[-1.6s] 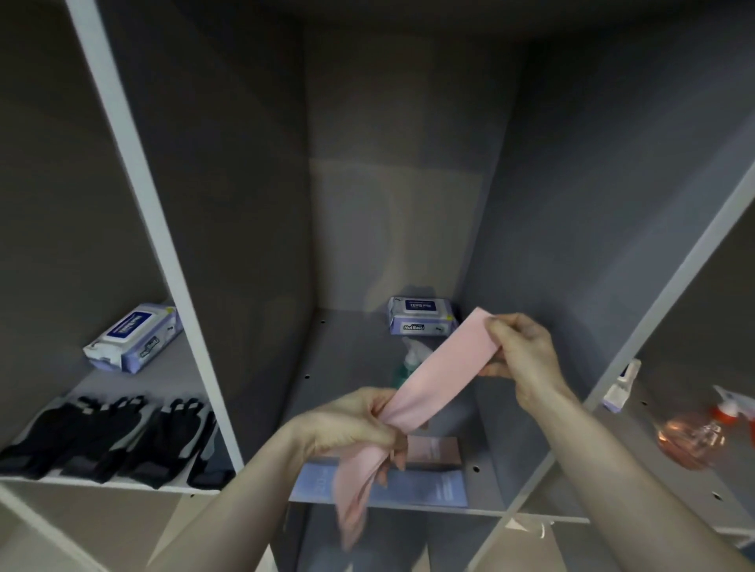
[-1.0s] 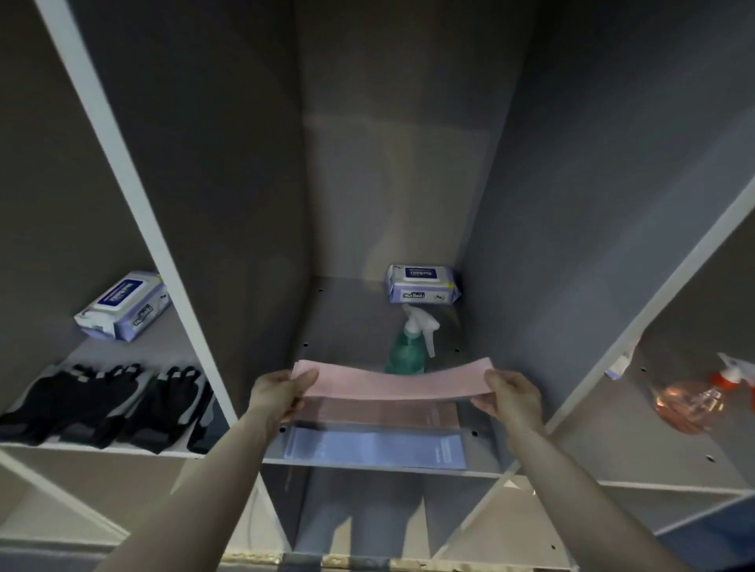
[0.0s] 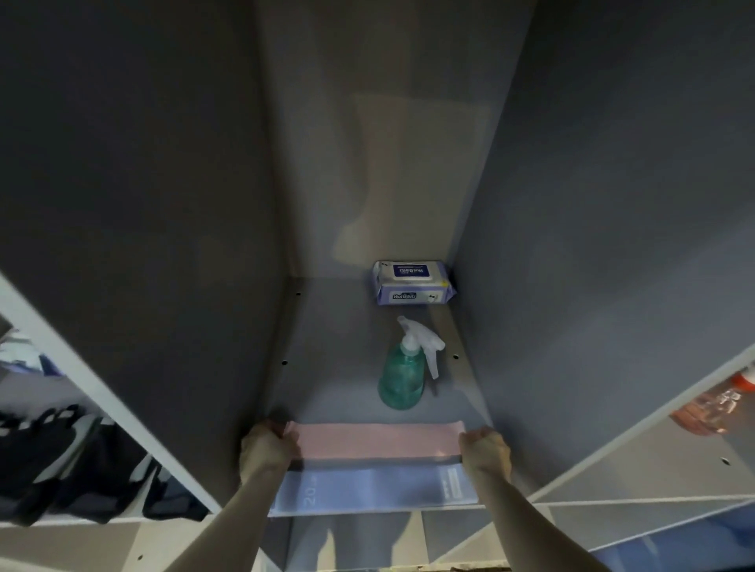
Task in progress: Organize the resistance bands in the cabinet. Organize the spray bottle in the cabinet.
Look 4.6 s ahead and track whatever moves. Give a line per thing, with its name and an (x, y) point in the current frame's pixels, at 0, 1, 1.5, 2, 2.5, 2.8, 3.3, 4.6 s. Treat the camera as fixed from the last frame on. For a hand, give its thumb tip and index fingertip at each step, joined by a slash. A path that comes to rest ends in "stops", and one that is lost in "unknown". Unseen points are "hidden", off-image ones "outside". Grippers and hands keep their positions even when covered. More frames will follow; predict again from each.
pink resistance band: (375, 440) (355, 434) stops
green spray bottle: (405, 372) (402, 383) (452, 466) outside outside outside (718, 435) (695, 418)
orange spray bottle with red and white trigger: (711, 408) (711, 408) (711, 408) (711, 408) (711, 408) (711, 408) (711, 408) (733, 429)
left hand: (295, 428)/(286, 438) (394, 371)/(371, 313) (449, 478)/(441, 404) outside/(630, 532) outside outside (749, 405)/(709, 372) (723, 379)/(693, 370)
right hand: (470, 434)/(468, 442) (417, 347)/(412, 338) (459, 390)/(464, 381) outside/(645, 543) outside (744, 545)/outside (697, 474)/(688, 426) outside

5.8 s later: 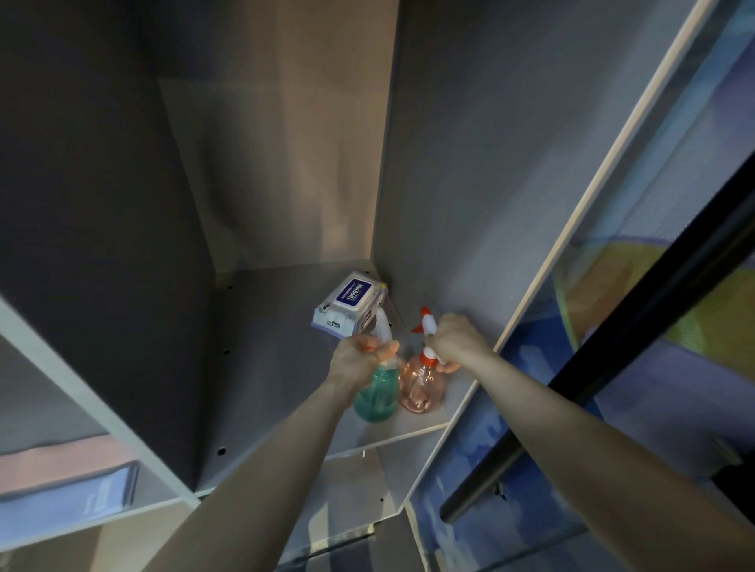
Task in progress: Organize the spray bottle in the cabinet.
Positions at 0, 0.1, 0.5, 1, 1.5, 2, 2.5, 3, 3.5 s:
left hand: (397, 342)/(385, 347) (397, 343)/(386, 347) (396, 342)/(381, 342) (390, 340)/(370, 328) (214, 397)/(196, 363) unknown
right hand: (431, 333)/(434, 345) (431, 339)/(433, 349) (431, 329)/(434, 346) (421, 333)/(439, 330) (309, 385)/(296, 344) outside unknown

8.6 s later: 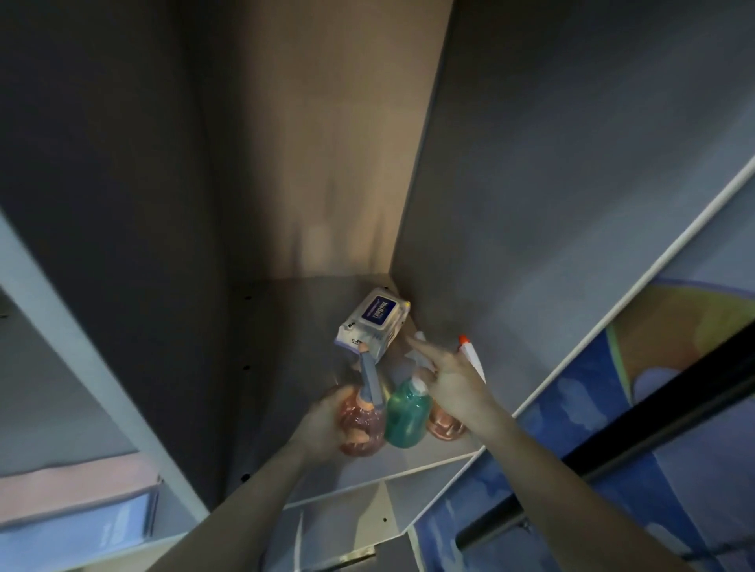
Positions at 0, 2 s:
purple and white wet wipe pack: (373, 323) (327, 351)
left hand: (364, 441)/(367, 396) (326, 372)/(321, 325)
right hand: (419, 369)/(406, 337) (368, 385)/(363, 342)

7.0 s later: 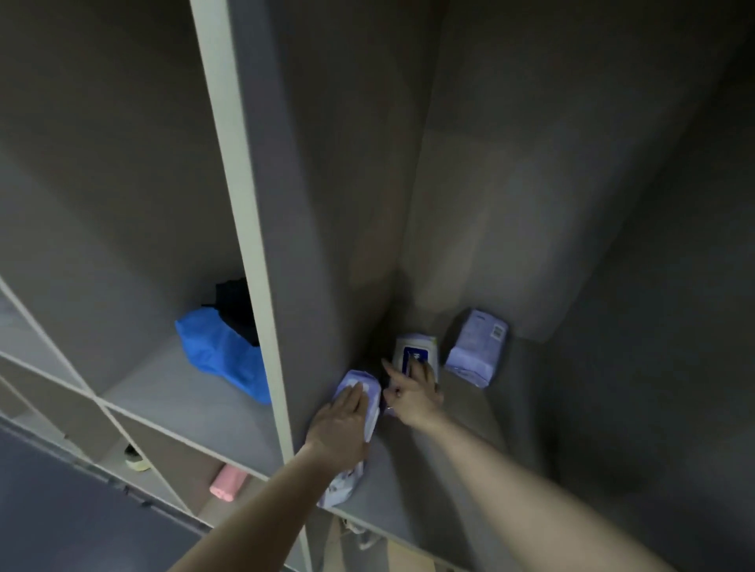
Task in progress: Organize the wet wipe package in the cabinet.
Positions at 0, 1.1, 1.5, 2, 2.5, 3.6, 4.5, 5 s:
purple and white wet wipe pack: (350, 434) (348, 426) (341, 442) (334, 449) (337, 444) (339, 439) (338, 447) (337, 450)
purple and white wet wipe pack: (414, 366) (424, 435) (398, 443) (391, 457) stops
purple wet wipe pack: (477, 347) (477, 347) (477, 347) (477, 347) (477, 347) (475, 338) (459, 462) (449, 466)
left hand: (370, 434)/(365, 380) (369, 447)/(377, 394) (351, 458)/(370, 411) (349, 489)/(379, 408) (340, 495)/(387, 418) (391, 443)/(403, 397) (393, 441)/(403, 397) (388, 446)/(395, 385)
right hand: (384, 392)/(382, 360) (404, 456)/(441, 409) (416, 459)/(415, 436) (408, 472)/(410, 423) (406, 469)/(410, 419) (446, 367)/(454, 335) (467, 498)/(483, 456) (459, 501)/(469, 458)

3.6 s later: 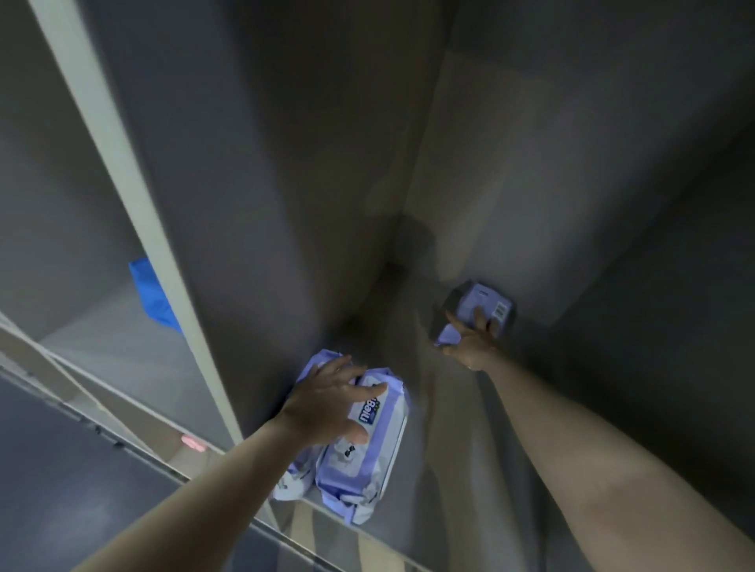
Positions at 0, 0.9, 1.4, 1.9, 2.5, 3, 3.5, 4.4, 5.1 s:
purple and white wet wipe pack: (302, 425) (299, 434) (297, 438) (296, 446) (296, 446) hidden hidden hidden hidden
purple wet wipe pack: (475, 316) (440, 458) (430, 462) stops
left hand: (366, 429)/(386, 377) (368, 427)/(386, 377) (361, 432)/(378, 364) (387, 418)/(399, 353) outside/(534, 561) outside outside outside outside
right hand: (438, 345)/(451, 310) (445, 498)/(469, 454) (436, 502)/(453, 456) (466, 480)/(497, 426) outside outside outside outside outside

